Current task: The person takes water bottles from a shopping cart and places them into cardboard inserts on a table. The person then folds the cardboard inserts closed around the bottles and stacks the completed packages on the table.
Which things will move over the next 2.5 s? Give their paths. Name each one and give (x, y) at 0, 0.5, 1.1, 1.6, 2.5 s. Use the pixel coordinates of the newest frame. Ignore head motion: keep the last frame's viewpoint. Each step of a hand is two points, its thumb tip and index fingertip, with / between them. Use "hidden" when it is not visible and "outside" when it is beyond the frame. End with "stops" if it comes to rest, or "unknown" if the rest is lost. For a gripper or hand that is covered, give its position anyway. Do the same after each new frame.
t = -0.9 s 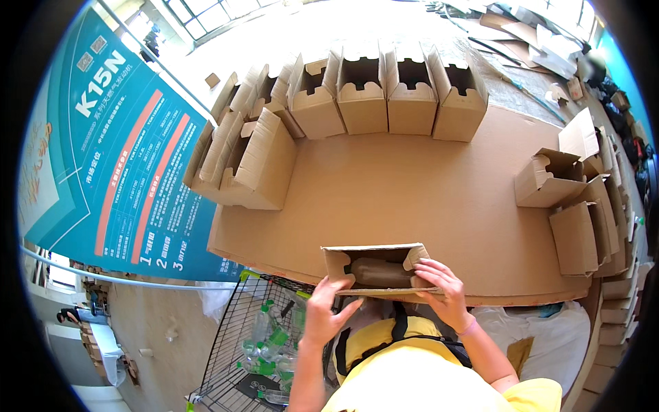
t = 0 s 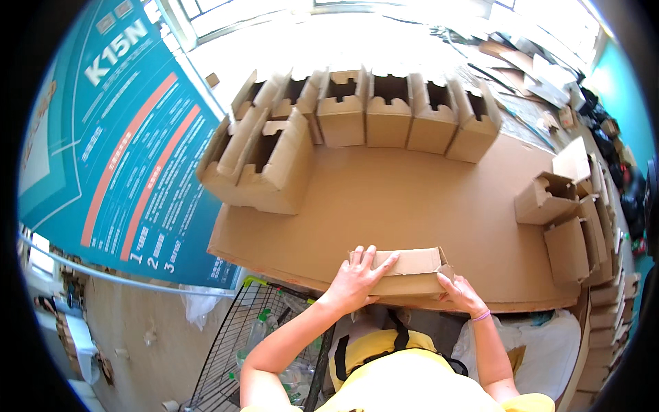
brown cardboard insert with bottle: (402, 274) (255, 238) (228, 218) stops
left hand: (371, 295)/(396, 253) (246, 249)/(257, 218) (214, 223)/(214, 198) (213, 230)/(207, 207) (245, 300)/(238, 287)
right hand: (436, 280)/(434, 281) (294, 257)/(314, 236) (250, 235)/(262, 223) (445, 232)/(447, 220) (519, 199)/(519, 192)

